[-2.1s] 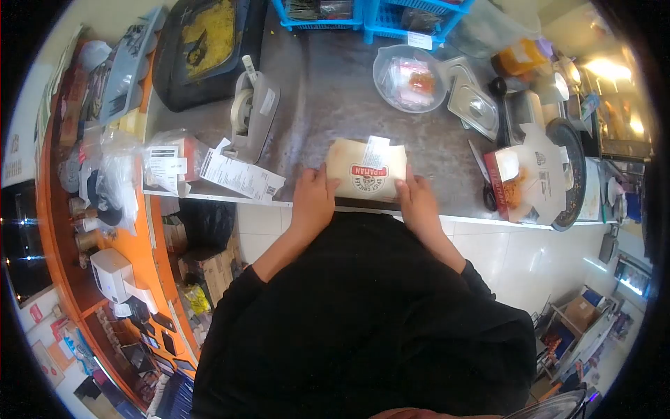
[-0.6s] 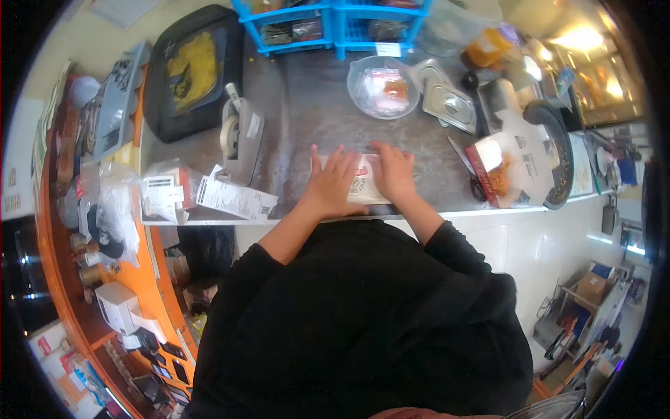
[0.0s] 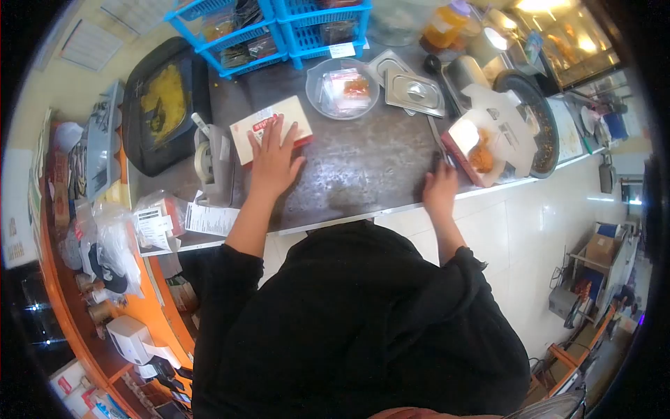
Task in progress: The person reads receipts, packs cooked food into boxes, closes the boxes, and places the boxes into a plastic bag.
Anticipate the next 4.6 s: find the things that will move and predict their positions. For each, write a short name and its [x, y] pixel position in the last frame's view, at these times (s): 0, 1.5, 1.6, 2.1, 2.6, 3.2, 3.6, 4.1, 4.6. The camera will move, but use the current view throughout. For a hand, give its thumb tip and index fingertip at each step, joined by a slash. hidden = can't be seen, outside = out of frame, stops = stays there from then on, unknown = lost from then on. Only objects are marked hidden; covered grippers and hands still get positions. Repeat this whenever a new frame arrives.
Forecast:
cream and red takeaway box: [484, 144] [349, 166] [347, 165] [346, 172] [361, 161] [364, 194] [363, 193] [364, 189] [358, 184]
left hand: [302, 158]/[295, 124] [296, 177]/[290, 175] [293, 180]/[288, 186] [307, 198]/[296, 208] [342, 228]/[345, 208] [318, 179]/[317, 188] [316, 176]/[314, 186] [323, 224]/[315, 193] [335, 200]/[324, 189]
right hand: [430, 175]/[443, 160] [389, 140]/[389, 140] [391, 143]/[389, 146] [375, 135]/[380, 129] [391, 211]/[364, 193] [429, 201]/[419, 193] [419, 199]/[411, 195] [407, 182]/[412, 173] [388, 180]/[394, 166]

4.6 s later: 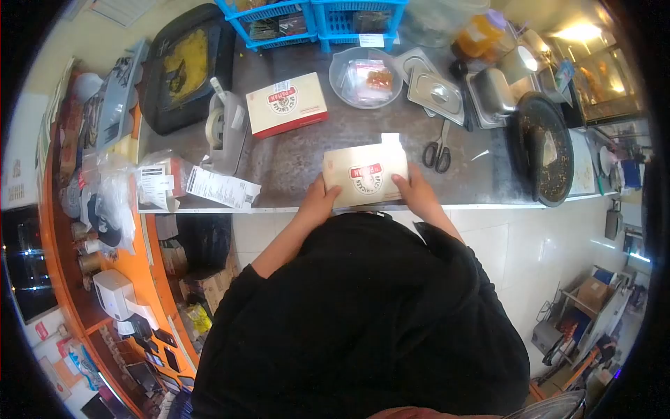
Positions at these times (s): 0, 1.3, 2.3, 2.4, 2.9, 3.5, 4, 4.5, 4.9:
cream and red takeaway box: [365, 175] [368, 179] [348, 181] [343, 182] [221, 186] hidden hidden hidden hidden
clear plastic bag: hidden hidden hidden hidden hidden [118, 218] [111, 222] [85, 251] [80, 229]
left hand: [339, 187]/[330, 173] [350, 163]/[341, 156] [261, 215]/[243, 208] [253, 218]/[235, 213] [156, 232]/[145, 231] [125, 264]/[119, 263] [121, 268]/[117, 266] [86, 244]/[89, 230] [93, 258]/[92, 240]
right hand: [396, 176]/[405, 163] [381, 157]/[389, 146] [382, 204]/[358, 156] [370, 204]/[350, 157] [221, 199]/[205, 183] [109, 200]/[107, 199] [95, 204]/[97, 203] [67, 233]/[71, 228] [60, 209]/[65, 211]

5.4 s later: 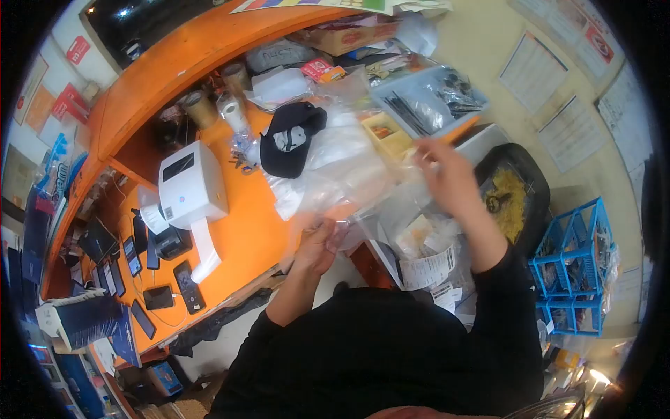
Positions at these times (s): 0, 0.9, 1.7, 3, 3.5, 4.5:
clear plastic bag: [340, 199] [347, 229] [355, 233] [370, 217] [370, 205] [357, 217]
left hand: [329, 221]/[330, 210] [369, 235]/[372, 230] [389, 232]/[382, 228] [307, 220]/[307, 223] [330, 220]/[329, 206] [331, 205]/[333, 202]
right hand: [419, 157]/[420, 147] [378, 251]/[388, 238] [398, 236]/[398, 233] [451, 214]/[456, 215] [397, 157]/[404, 149] [439, 100]/[443, 100]

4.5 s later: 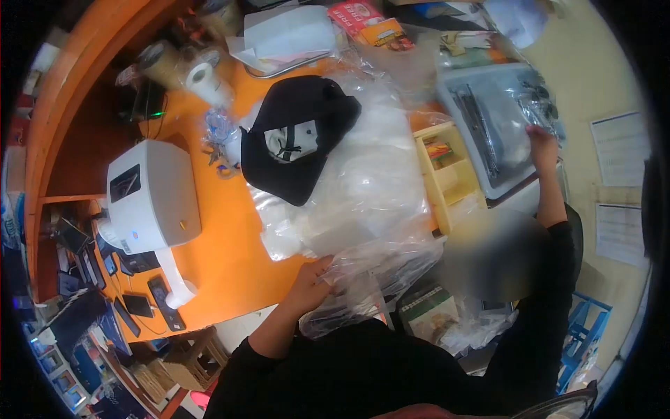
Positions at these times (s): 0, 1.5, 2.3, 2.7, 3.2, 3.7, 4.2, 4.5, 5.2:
cream and red takeaway box: hidden [457, 404] [455, 413] outside outside outside stops
clear plastic bag: [372, 278] [443, 389] [458, 404] [457, 404] [459, 406] [467, 405] stops
left hand: [341, 275]/[344, 266] [416, 404]/[426, 402] outside/[456, 409] [448, 417]/[453, 406] [451, 413]/[458, 406] [458, 415]/[463, 409] [458, 412]/[461, 409] [457, 414]/[463, 411] outside/[463, 416]
right hand: [527, 128]/[530, 127] outside/[468, 402] outside/[469, 413] [442, 418]/[470, 416] outside/[469, 416] outside outside stops

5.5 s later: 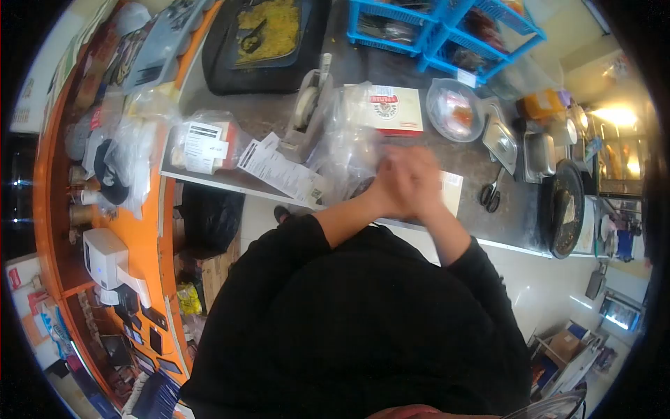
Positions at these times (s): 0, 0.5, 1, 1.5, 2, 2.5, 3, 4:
cream and red takeaway box: [385, 110] [385, 110] [385, 110] [385, 110] [385, 110] [385, 110] [385, 110] [385, 94]
cream and red takeaway box: [434, 195] [424, 187] [429, 191] [430, 193] [425, 192] [386, 166] [321, 195] [358, 201]
clear plastic bag: [345, 145] [345, 145] [345, 145] [345, 145] [345, 145] [329, 160] [312, 182] [352, 198]
left hand: [428, 205]/[429, 165] [419, 196]/[419, 165] [418, 196]/[423, 163] [417, 215]/[425, 165] [411, 194]/[408, 146] [305, 167]/[299, 159] [240, 184]/[251, 172] [303, 210]/[285, 163]
right hand: [396, 163]/[390, 152] [277, 144]/[279, 152] [286, 181]/[294, 178] [435, 171]/[440, 164] [423, 212]/[424, 166] [386, 197]/[404, 123] [348, 210]/[315, 174] [396, 127]/[394, 59]

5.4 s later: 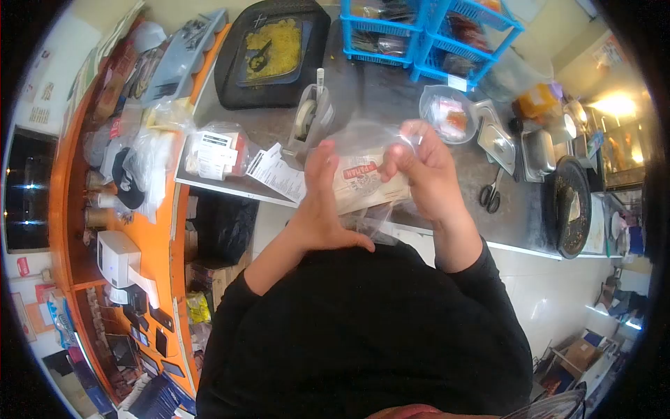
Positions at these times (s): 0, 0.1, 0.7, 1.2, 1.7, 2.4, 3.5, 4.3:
cream and red takeaway box: [366, 181] [351, 186] [356, 156] [258, 183] [213, 237] [236, 209] [223, 211] [221, 210]
cream and red takeaway box: hidden hidden [385, 187] [325, 193] [241, 251] hidden hidden hidden
clear plastic bag: [364, 173] [357, 168] [333, 152] [258, 182] [203, 247] [211, 200] [196, 198] [195, 197]
long printed paper receipt: [277, 173] [277, 173] [277, 173] [278, 173] [278, 172] [224, 171] [239, 190] [240, 188]
left hand: [372, 247]/[334, 153] [377, 227]/[360, 164] [320, 123]/[327, 130] [206, 182]/[205, 156] [177, 247]/[176, 244] [220, 190]/[228, 193] [220, 194]/[224, 204] [223, 190]/[228, 188]
right hand: [394, 149]/[397, 136] [357, 171]/[362, 154] [407, 202]/[431, 177] [320, 180]/[307, 166] [275, 201]/[273, 187] [230, 196]/[223, 185] [295, 140]/[297, 141] [239, 170]/[241, 170]

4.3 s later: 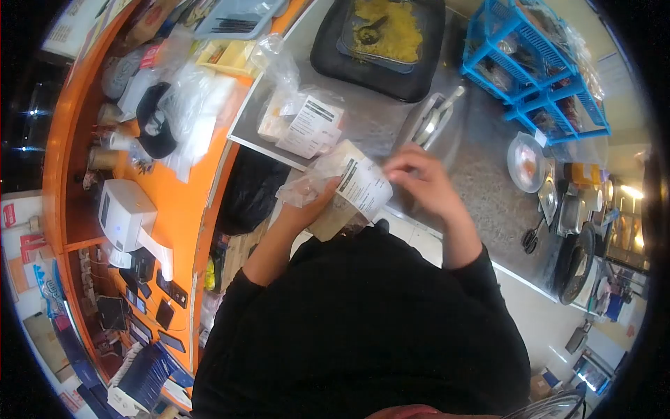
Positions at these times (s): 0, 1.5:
cream and red takeaway box: [333, 207] [166, 212]
clear plastic bag: [321, 192] [158, 210]
long printed paper receipt: [363, 186] [158, 191]
left hand: [338, 182]/[334, 177] [149, 198]/[155, 199]
right hand: [390, 176]/[388, 174] [237, 49]/[239, 41]

